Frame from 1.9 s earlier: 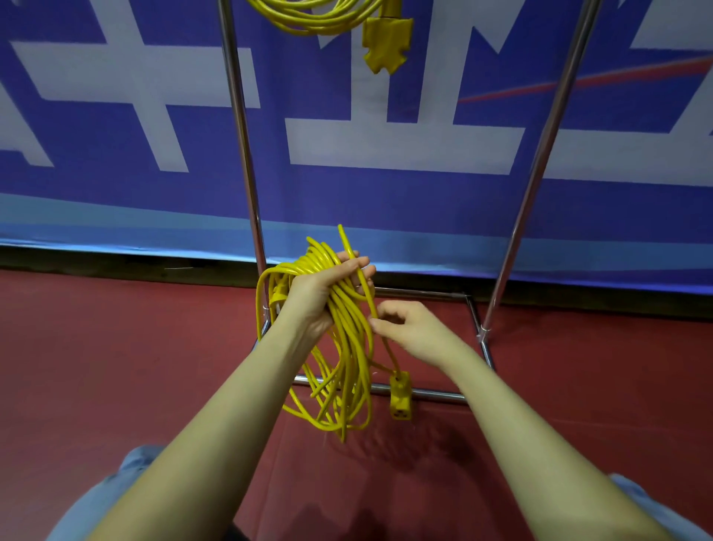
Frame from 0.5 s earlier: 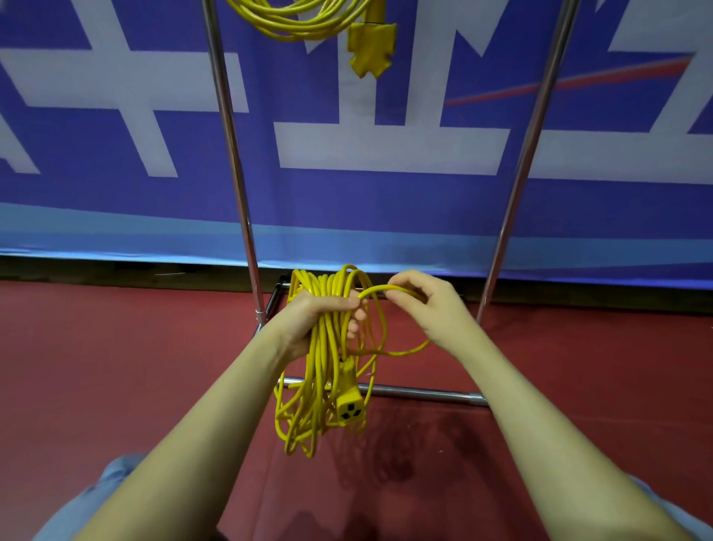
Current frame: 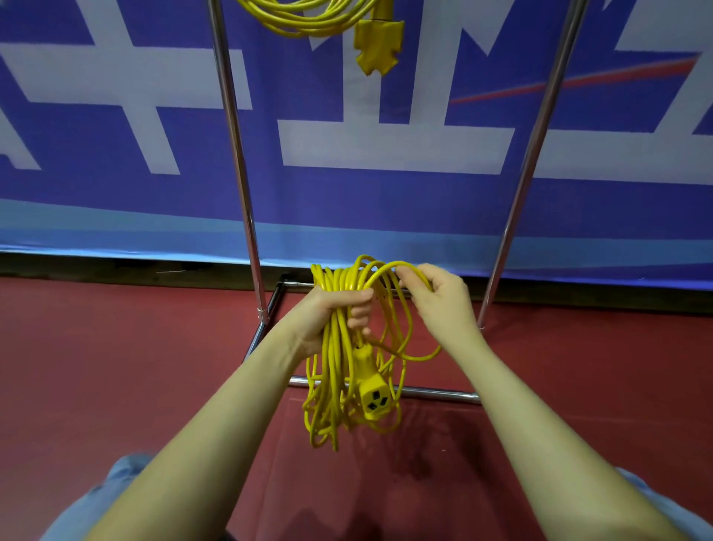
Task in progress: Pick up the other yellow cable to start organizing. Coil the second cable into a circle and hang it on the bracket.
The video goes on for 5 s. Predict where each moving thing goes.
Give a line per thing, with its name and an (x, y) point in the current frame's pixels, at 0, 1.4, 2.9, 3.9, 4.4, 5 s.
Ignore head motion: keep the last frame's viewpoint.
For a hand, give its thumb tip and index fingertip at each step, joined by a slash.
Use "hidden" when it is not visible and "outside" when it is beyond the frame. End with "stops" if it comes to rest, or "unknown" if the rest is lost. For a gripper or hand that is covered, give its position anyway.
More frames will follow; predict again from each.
yellow extension cable: (348, 348) (345, 388) (359, 363) (367, 367) stops
left hand: (376, 296)/(369, 303) (354, 356)/(340, 358) (349, 336)/(349, 319) (354, 304)/(332, 306) (356, 305)/(327, 301) (368, 331)/(354, 318)
right hand: (398, 267)/(402, 291) (368, 358)/(362, 331) (385, 283)/(390, 282) (407, 285)/(413, 287) (400, 308)/(400, 299) (392, 290)/(389, 281)

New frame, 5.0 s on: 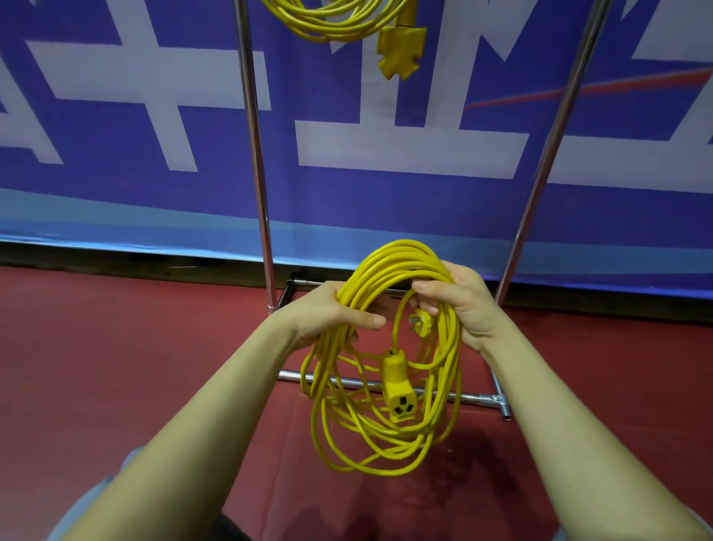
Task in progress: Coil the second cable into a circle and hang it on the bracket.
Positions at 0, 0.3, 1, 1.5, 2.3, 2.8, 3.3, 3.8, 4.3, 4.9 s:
yellow extension cable: (385, 357) (395, 361) (391, 362) (398, 365) (417, 350) (446, 331) (437, 324) (430, 327) (430, 337) (434, 326)
left hand: (386, 328)/(372, 314) (399, 331)/(398, 322) (387, 318)/(379, 320) (394, 299)/(369, 314) (381, 271)/(366, 262) (456, 364)/(451, 330) (428, 363)/(428, 341) (413, 338)/(410, 325) (427, 346)/(410, 356) (410, 342)/(410, 328)
right hand: (411, 289)/(408, 280) (415, 289)/(415, 283) (416, 311)/(428, 310) (423, 294)/(421, 300) (420, 278)/(416, 282) (467, 235)/(469, 238) (486, 229)/(483, 232) (497, 229)/(494, 233) (484, 242)/(472, 243) (496, 234)/(484, 244)

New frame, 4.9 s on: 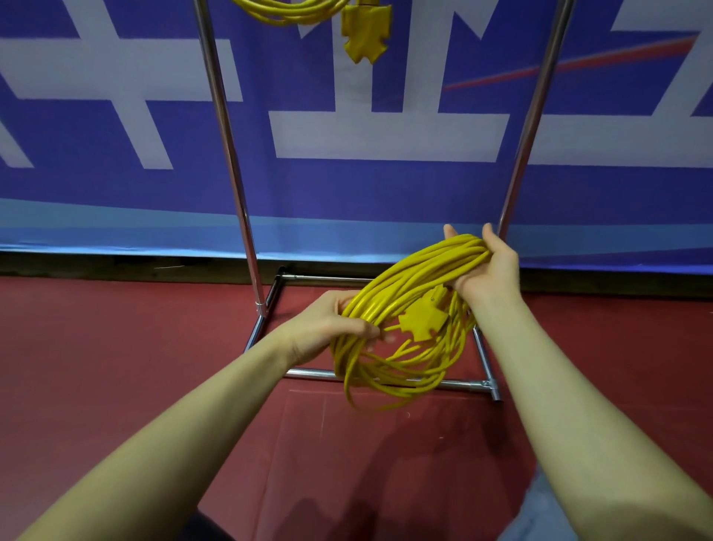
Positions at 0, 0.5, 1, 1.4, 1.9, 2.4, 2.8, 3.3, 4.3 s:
yellow extension cable: (410, 319) (404, 328) (387, 317) (384, 317) (417, 316) (412, 327) (414, 335) (422, 317) (406, 311)
left hand: (383, 337)/(383, 322) (387, 321)/(372, 320) (375, 298)/(357, 297) (391, 316)/(383, 305) (399, 347)/(401, 331) (381, 279)/(390, 259) (368, 277)/(367, 284) (398, 357)/(401, 311) (369, 288)/(363, 295)
right hand: (472, 221)/(460, 231) (459, 229)/(449, 239) (443, 232)/(428, 243) (433, 226)/(402, 242) (434, 250)/(422, 250) (415, 244)/(409, 267) (411, 262)/(402, 271) (474, 210)/(471, 217) (485, 220)/(465, 213)

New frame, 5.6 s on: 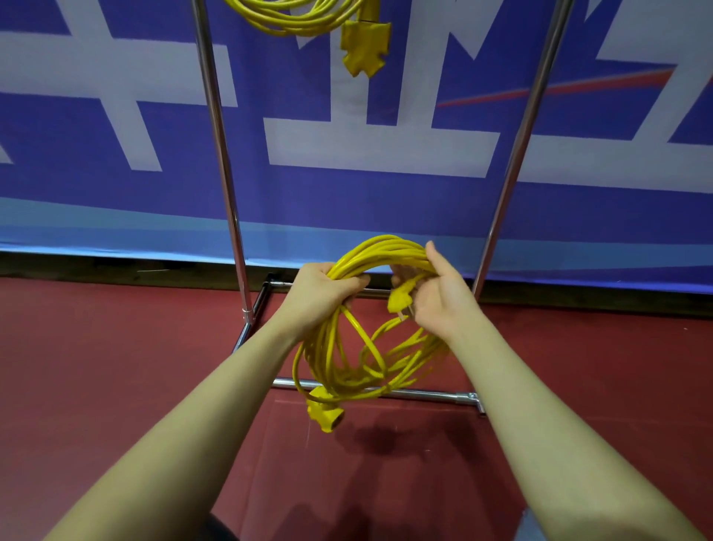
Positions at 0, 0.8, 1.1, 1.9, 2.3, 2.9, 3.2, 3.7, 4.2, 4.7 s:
yellow extension cable: (370, 323) (341, 324) (337, 325) (338, 331) (342, 334) (349, 348) (359, 354) (388, 337) (356, 345) (332, 350)
left hand: (367, 277)/(349, 292) (343, 263)/(335, 283) (342, 265)/(334, 267) (343, 267)/(329, 276) (351, 283)/(330, 289) (346, 282)/(332, 294) (313, 257)/(331, 295) (292, 290)/(298, 293) (325, 254)/(316, 235) (317, 235)/(333, 234)
right hand: (421, 242)/(393, 255) (408, 310)/(410, 291) (422, 302)/(418, 300) (400, 275)/(398, 275) (398, 259)/(390, 266) (368, 282)/(376, 290) (377, 276)/(391, 288) (397, 270)/(406, 277) (363, 286)/(357, 291) (343, 290)/(331, 299)

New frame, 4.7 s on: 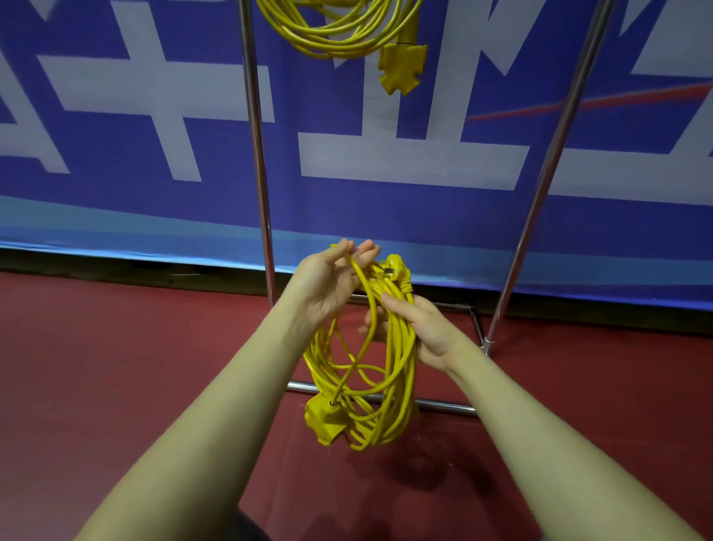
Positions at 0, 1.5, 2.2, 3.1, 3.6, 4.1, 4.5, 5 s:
yellow extension cable: (365, 355) (404, 341) (397, 326) (424, 220) outside outside outside outside
left hand: (353, 244)/(368, 243) (355, 352)/(353, 347) (344, 299)/(323, 299) (371, 187)/(357, 194) outside outside outside outside
right hand: (377, 297)/(366, 306) (449, 274)/(462, 273) (460, 290)/(474, 295) (481, 195)/(492, 193) outside outside outside outside

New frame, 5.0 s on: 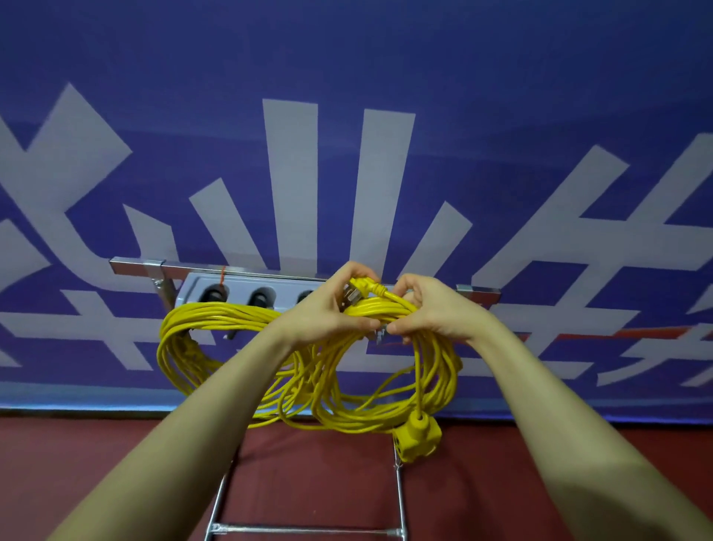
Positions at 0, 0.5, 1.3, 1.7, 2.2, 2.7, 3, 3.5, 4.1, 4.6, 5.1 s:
yellow extension cable: (377, 364) (365, 355) (391, 375) (405, 387) (383, 374) (387, 354) (383, 354) (374, 353) (372, 351) (371, 351) (367, 354)
left hand: (380, 323)/(379, 283) (361, 299)/(355, 266) (376, 354)/(363, 335) (386, 355)/(377, 350) (356, 355)/(348, 344) (371, 334)/(369, 328) (362, 335)/(362, 326) (340, 343)/(352, 326) (341, 336)/(339, 304) (320, 326)/(322, 321) (321, 323)/(319, 322)
right hand: (383, 331)/(388, 303) (393, 333)/(391, 323) (392, 352)/(401, 334) (401, 356)/(402, 336) (413, 360)/(413, 355) (426, 341)/(422, 332) (412, 336)/(411, 329) (404, 335)/(397, 328) (392, 333)/(392, 314) (386, 319)/(390, 311) (387, 325)/(385, 306)

